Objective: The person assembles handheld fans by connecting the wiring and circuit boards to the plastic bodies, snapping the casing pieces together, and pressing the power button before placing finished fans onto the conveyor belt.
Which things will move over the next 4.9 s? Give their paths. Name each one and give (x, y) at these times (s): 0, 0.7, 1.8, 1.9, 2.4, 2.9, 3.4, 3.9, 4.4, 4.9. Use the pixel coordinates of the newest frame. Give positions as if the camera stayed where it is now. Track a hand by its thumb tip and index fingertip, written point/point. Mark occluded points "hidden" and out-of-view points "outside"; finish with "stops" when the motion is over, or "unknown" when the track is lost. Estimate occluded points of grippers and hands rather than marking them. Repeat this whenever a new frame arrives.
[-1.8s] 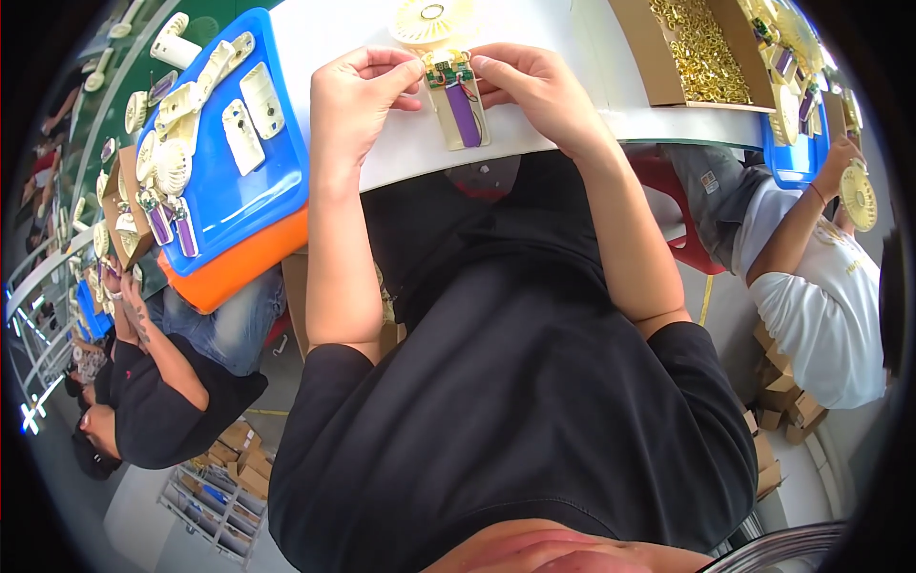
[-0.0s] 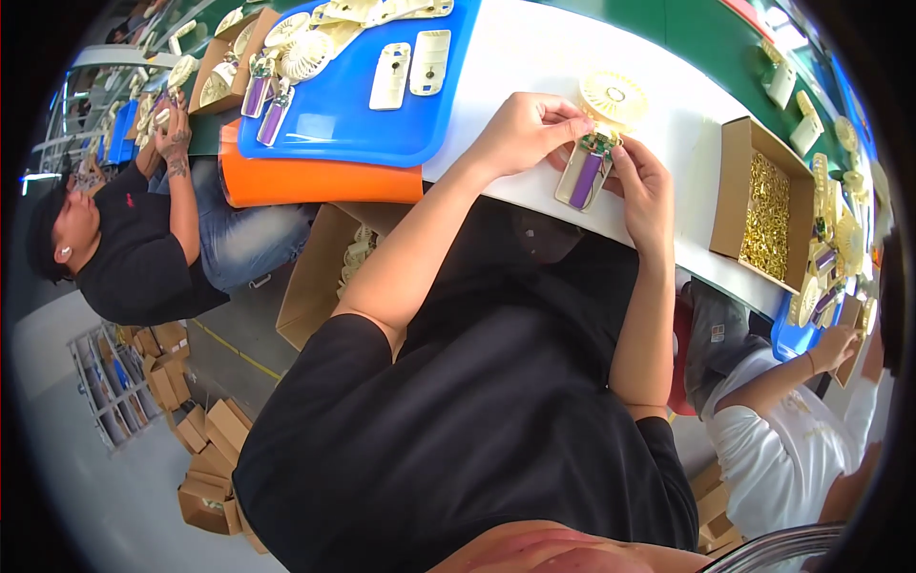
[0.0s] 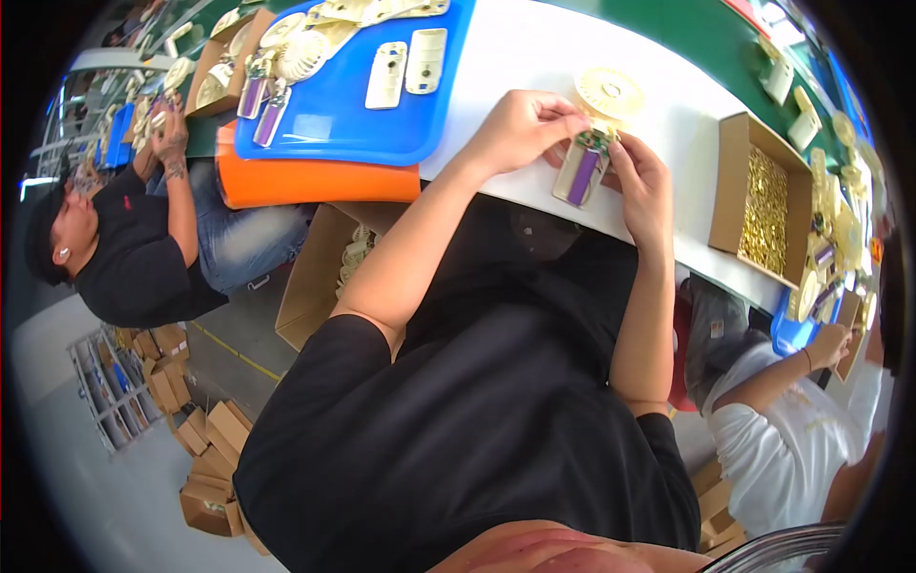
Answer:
cream handheld fan with purple battery: (597, 133) (594, 131) (594, 131) (594, 131) (591, 134) (588, 131) (589, 131) (591, 133) (578, 129) (579, 131)
cream fan handle cover: (385, 74) (380, 74) (659, 192) (675, 189) (671, 172) (678, 180) stops
left hand: (582, 123)/(583, 125) (368, 81)/(354, 82) (567, 166)/(574, 166) (544, 142)/(548, 140) (579, 136)/(579, 141) (576, 137)/(578, 148) (582, 138)/(587, 138) (586, 147)/(588, 136) (594, 152)/(579, 129) (597, 159)/(584, 134)
right hand: (612, 142)/(599, 134) (667, 173)/(656, 165) (670, 181)/(656, 165) (684, 176)/(673, 164) (676, 168)/(690, 155) (646, 195)/(655, 181) (606, 171)/(613, 158) (611, 175)/(615, 165) (604, 191)/(598, 168) (664, 199)/(673, 170)

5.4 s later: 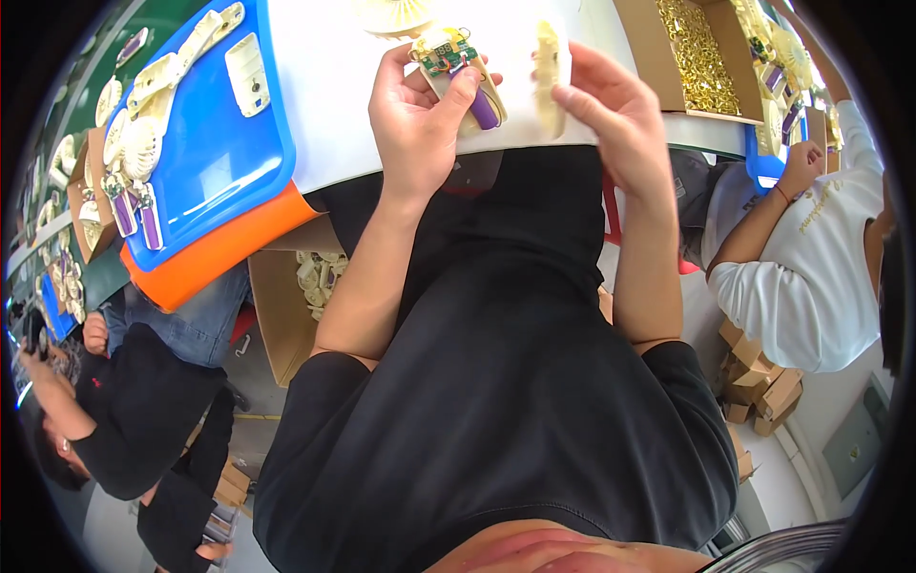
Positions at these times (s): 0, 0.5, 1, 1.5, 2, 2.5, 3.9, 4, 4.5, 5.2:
cream handheld fan with purple battery: (438, 49) (440, 51) (462, 57) (472, 50) (437, 44) (410, 18) (452, 65) (467, 80) (459, 77) (418, 90)
cream fan handle cover: (550, 79) (517, 91) (500, 93) (509, 77) (461, 80) (442, 62) (509, 95) (524, 101) (516, 103) (488, 125)
left hand: (472, 70)/(445, 45) (475, 68)/(440, 42) (487, 85)/(476, 47) (487, 86)/(495, 43) (487, 79)/(484, 48) (446, 47)/(450, 25) (504, 103)/(487, 61) (514, 109)/(499, 67) (499, 99)/(487, 65) (412, 141)/(437, 71)
right hand: (554, 83)/(545, 48) (513, 107)/(524, 57) (494, 115)/(524, 58) (493, 105)/(530, 52) (487, 91)/(493, 48) (493, 66)/(470, 67) (530, 37)/(486, 68) (534, 39)/(497, 67) (528, 44)/(497, 69) (501, 149)/(486, 98)

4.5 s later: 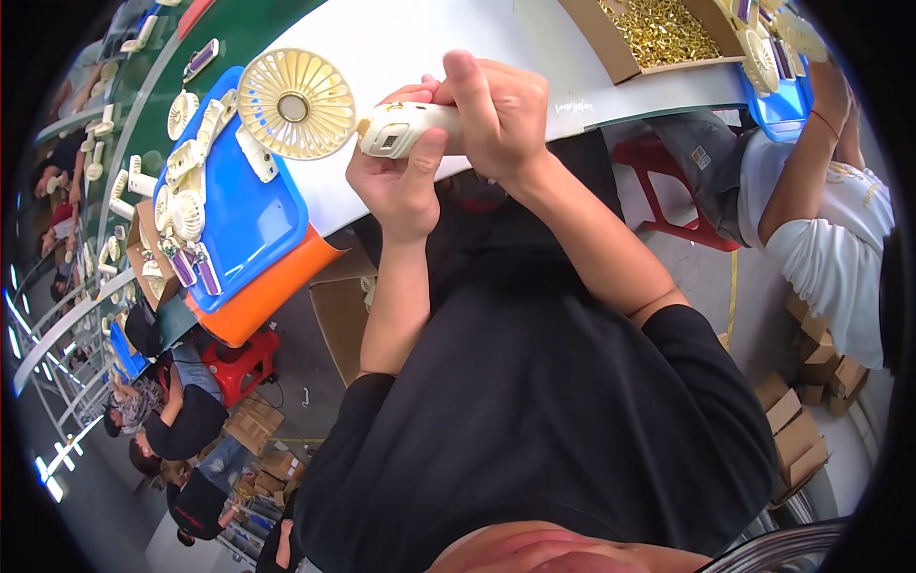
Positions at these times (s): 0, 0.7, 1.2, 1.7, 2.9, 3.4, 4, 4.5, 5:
cream handheld fan with purple battery: (365, 127) (305, 161) (299, 175) (325, 137) (357, 77) (360, 88) (387, 111) (458, 89) (470, 67)
cream fan handle cover: (419, 135) (378, 169) (371, 185) (383, 165) (427, 100) (402, 136) (401, 169) (466, 142) (464, 120)
left hand: (438, 128)/(421, 96) (342, 200)/(352, 126) (334, 223)/(345, 148) (358, 189)/(388, 109) (339, 126)/(410, 46) (332, 120)/(418, 72) (326, 180)/(450, 151) (468, 152)/(484, 154) (469, 140)/(478, 126)
right hand: (438, 63)/(433, 97) (437, 182)/(416, 133) (427, 214)/(406, 140) (406, 197)/(412, 126) (461, 98)/(419, 149) (466, 70)/(426, 73) (378, 168)/(382, 146) (447, 127)/(416, 124) (468, 92)/(434, 91)

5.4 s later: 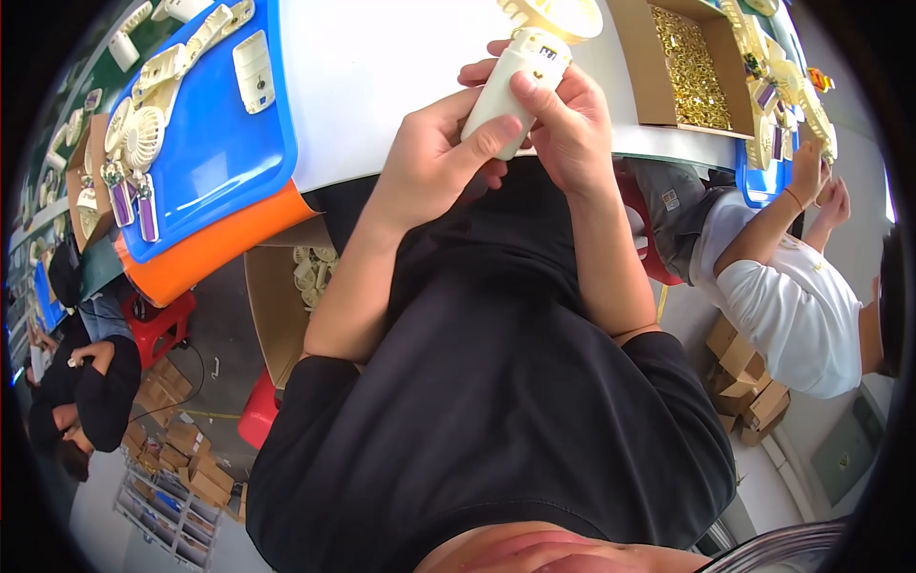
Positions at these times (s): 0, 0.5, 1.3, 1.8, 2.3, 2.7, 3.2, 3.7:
cream handheld fan with purple battery: (538, 44) (529, 54) (539, 56) (534, 45) (538, 25) (489, 23) (479, 14) (481, 10)
cream fan handle cover: (514, 97) (508, 104) (522, 112) (523, 101) (530, 84) (497, 79) (485, 60) (510, 38)
left hand: (508, 114)/(519, 115) (510, 131)/(514, 132) (523, 152)/(518, 146) (526, 139)/(528, 137) (515, 134)/(511, 165) (487, 98)/(502, 123) (498, 84)/(488, 86) (516, 102)/(486, 51)
right hand: (522, 74)/(488, 54) (525, 88)/(486, 60) (536, 96)/(499, 66) (531, 98)/(490, 67) (512, 80)/(477, 69) (488, 68)/(454, 78) (503, 41)/(464, 39) (542, 19)/(471, 15)

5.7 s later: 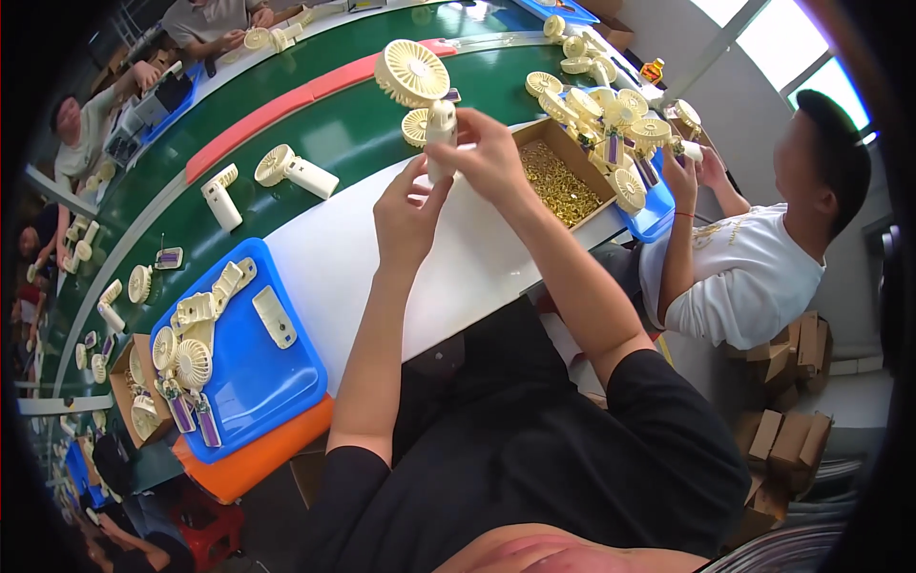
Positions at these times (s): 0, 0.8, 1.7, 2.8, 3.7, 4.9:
cream handheld fan with purple battery: (432, 109) (508, 24) hidden hidden hidden hidden
cream handheld fan with purple battery: hidden hidden hidden hidden (629, 480) (533, 341)
left hand: (440, 189)/(426, 170) (440, 216)/(443, 212) (242, 448)/(482, 337) (419, 355)/(422, 344) (393, 329)/(395, 320) (492, 276)/(553, 289)
right hand: (432, 150)/(440, 123) (514, 31)/(524, 30) (373, 215)/(382, 220) (613, 374)/(614, 373) (618, 492)/(617, 497) (562, 365)/(559, 339)

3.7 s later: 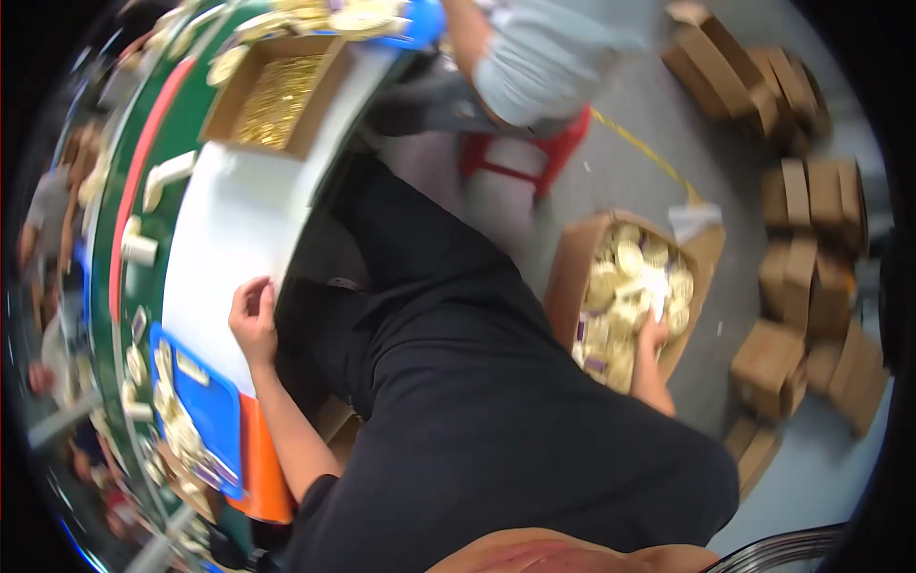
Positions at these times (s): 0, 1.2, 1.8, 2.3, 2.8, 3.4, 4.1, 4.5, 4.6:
cream handheld fan with purple battery: (653, 286) (275, 241) (183, 265) (204, 262) (203, 267) stops
left hand: (263, 293)/(262, 285) (225, 214)/(293, 169) (146, 271)/(164, 238) (168, 277)/(182, 245) (171, 279)/(190, 253) (165, 296)/(167, 267) (163, 287)/(175, 257) (160, 282)/(177, 256) (163, 280)/(182, 255)
right hand: (647, 304)/(650, 309) (288, 250)/(239, 239) (189, 236)/(164, 244) (206, 251)/(203, 240) (218, 226)/(219, 226) (205, 230)/(202, 240) (205, 228)/(205, 240) (201, 235)/(203, 250) (202, 235)/(205, 245)

